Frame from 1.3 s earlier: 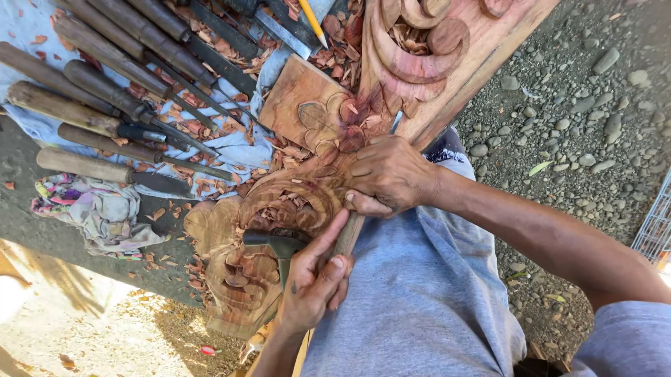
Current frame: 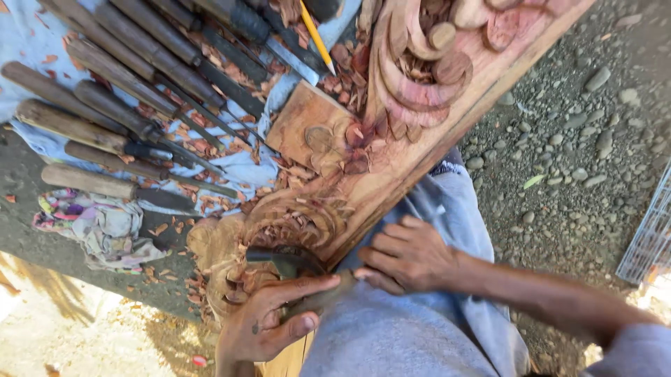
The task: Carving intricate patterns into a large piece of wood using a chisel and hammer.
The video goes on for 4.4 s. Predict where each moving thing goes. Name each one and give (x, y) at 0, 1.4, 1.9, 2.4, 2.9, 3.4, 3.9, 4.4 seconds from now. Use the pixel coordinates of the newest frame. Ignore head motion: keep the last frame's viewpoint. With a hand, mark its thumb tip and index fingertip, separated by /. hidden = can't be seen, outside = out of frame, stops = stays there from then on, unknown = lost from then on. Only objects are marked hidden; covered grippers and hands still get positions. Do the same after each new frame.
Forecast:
wide flat chisel with dark handle: hidden hidden hidden outside (446, 294) (433, 256) (436, 254) (438, 263)
left hand: (312, 310)/(327, 272) (366, 270)/(354, 256) (413, 218)/(382, 195) (417, 239)/(371, 228) (459, 335)/(444, 300) (449, 287)/(444, 269) (459, 285)/(458, 271) (465, 339)/(476, 327)

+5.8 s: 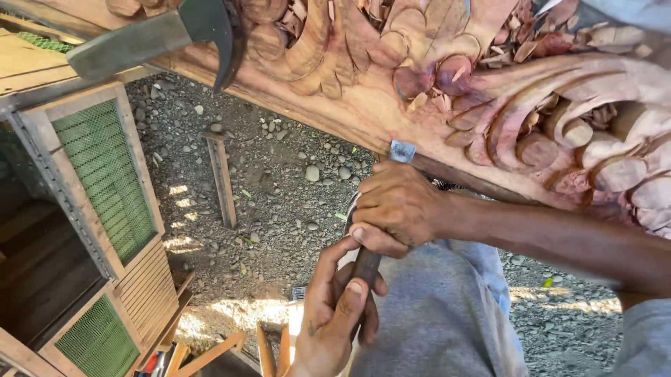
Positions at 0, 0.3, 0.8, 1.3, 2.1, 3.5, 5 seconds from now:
wide flat chisel with dark handle: (375, 232) (377, 225) (377, 221) (373, 218) (384, 223) (373, 222) (377, 219)
left hand: (358, 279)/(358, 239) (362, 274)/(361, 249) (363, 257)/(362, 245) (355, 264)/(358, 242) (367, 269)/(369, 251) (335, 289)/(339, 290) (364, 261)/(368, 242)
right hand: (360, 232)/(379, 228) (359, 234)/(375, 226) (360, 228)/(383, 218) (352, 232)/(373, 223) (363, 234)/(385, 228) (365, 213)/(382, 208) (355, 231)/(380, 223)

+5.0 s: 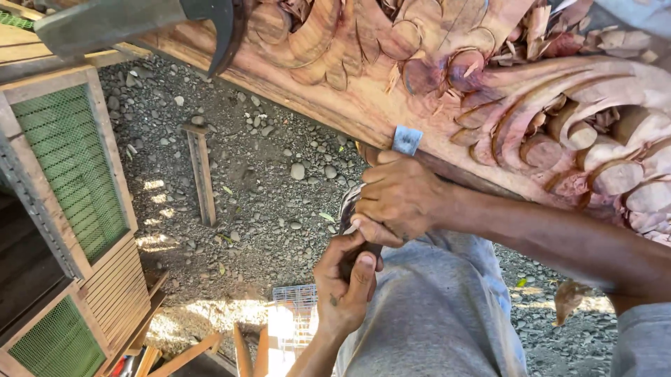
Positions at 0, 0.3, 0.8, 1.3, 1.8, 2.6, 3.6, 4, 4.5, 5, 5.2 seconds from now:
wide flat chisel with dark handle: (381, 212) (388, 181) (385, 200) (383, 199) (381, 208) (378, 203) (387, 233) (391, 225) (395, 226) (395, 209) (397, 206)
left hand: (366, 255)/(370, 236) (374, 236)/(375, 219) (376, 247)/(378, 233) (341, 281)/(346, 275) (359, 299)/(348, 303) (372, 286)/(358, 296) (376, 285)/(376, 247) (381, 275)/(378, 243) (386, 274)/(383, 243) (386, 255)/(383, 239) (387, 251)/(386, 233)
right hand: (359, 224)/(384, 215) (367, 199)/(391, 196) (370, 211)/(394, 204) (367, 200)/(391, 195) (370, 201)/(391, 193) (370, 195)/(392, 189) (368, 247)/(395, 234) (370, 238)/(396, 225) (376, 236)/(404, 224) (375, 220)/(402, 212) (379, 212)/(404, 208)

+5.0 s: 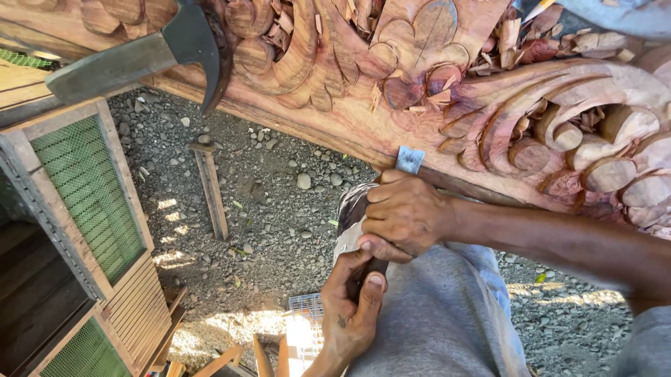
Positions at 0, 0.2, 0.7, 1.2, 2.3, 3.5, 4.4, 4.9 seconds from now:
wide flat chisel with dark handle: (383, 230) (385, 228) (383, 212) (379, 228) (374, 236) (380, 218) (377, 203) (378, 207)
left hand: (377, 276)/(375, 258) (378, 272)/(378, 252) (371, 260)/(375, 237) (354, 309)/(349, 308) (367, 276)/(367, 251) (370, 264)/(372, 245) (369, 259)/(370, 238) (370, 255)/(373, 238)
right hand: (362, 245)/(389, 235) (365, 237)/(390, 230) (365, 222)/(386, 219) (366, 224)/(387, 220) (352, 244)/(376, 238) (358, 227)/(382, 225) (356, 216)/(378, 214) (358, 215)/(381, 215)

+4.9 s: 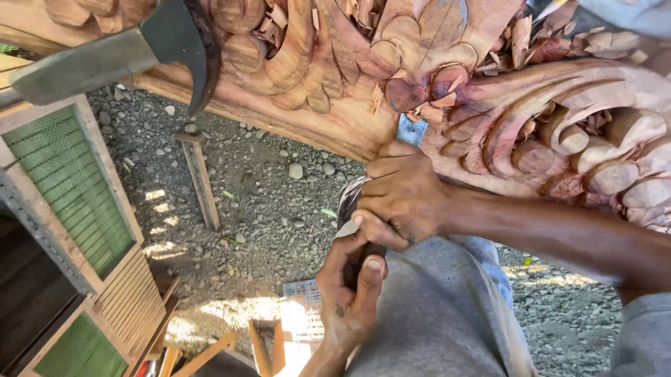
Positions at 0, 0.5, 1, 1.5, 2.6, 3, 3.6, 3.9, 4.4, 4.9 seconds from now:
wide flat chisel with dark handle: (381, 204) (384, 208) (468, 275) (388, 244) (405, 200) (392, 227) (400, 199) (384, 228) (348, 240) (391, 233)
left hand: (373, 257)/(374, 236) (375, 264)/(374, 240) (406, 310)/(411, 276) (379, 299)/(377, 262) (389, 257)/(388, 229) (361, 318)/(354, 312) (360, 279)/(354, 281) (366, 286)/(355, 260) (348, 297)/(336, 253) (383, 280)/(383, 255)
right hand: (360, 214)/(384, 213) (363, 223)/(390, 219) (423, 267)/(431, 245) (368, 262)/(398, 246) (381, 215)/(407, 212) (377, 221)/(401, 218) (383, 214)/(403, 212) (357, 237)/(382, 229) (546, 94)/(558, 61) (372, 248)/(400, 225)

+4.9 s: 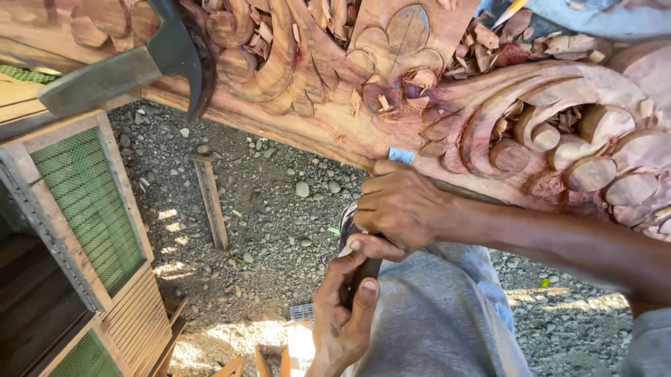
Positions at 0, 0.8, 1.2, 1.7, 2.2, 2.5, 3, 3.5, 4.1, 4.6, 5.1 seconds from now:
wide flat chisel with dark handle: (375, 232) (381, 216) (381, 211) (383, 210) (377, 210) (378, 221) (376, 243) (376, 220) (377, 213) (371, 235) (415, 241)
left hand: (367, 276)/(370, 255) (373, 268)/(372, 248) (378, 262)/(376, 249) (371, 263)/(366, 239) (347, 298)/(341, 302) (348, 297)/(344, 301) (372, 301)/(359, 266) (371, 275)/(374, 255) (366, 266)/(369, 248) (336, 321)/(336, 320) (366, 306)/(349, 321)
right hand: (356, 245)/(384, 225) (366, 226)/(384, 219) (365, 226)/(385, 218) (367, 218)/(387, 212) (361, 215)/(380, 215) (360, 220)/(382, 219) (351, 258)/(377, 244) (351, 241)/(380, 230) (354, 227)/(375, 222) (350, 219)/(362, 217) (383, 255)/(397, 238)

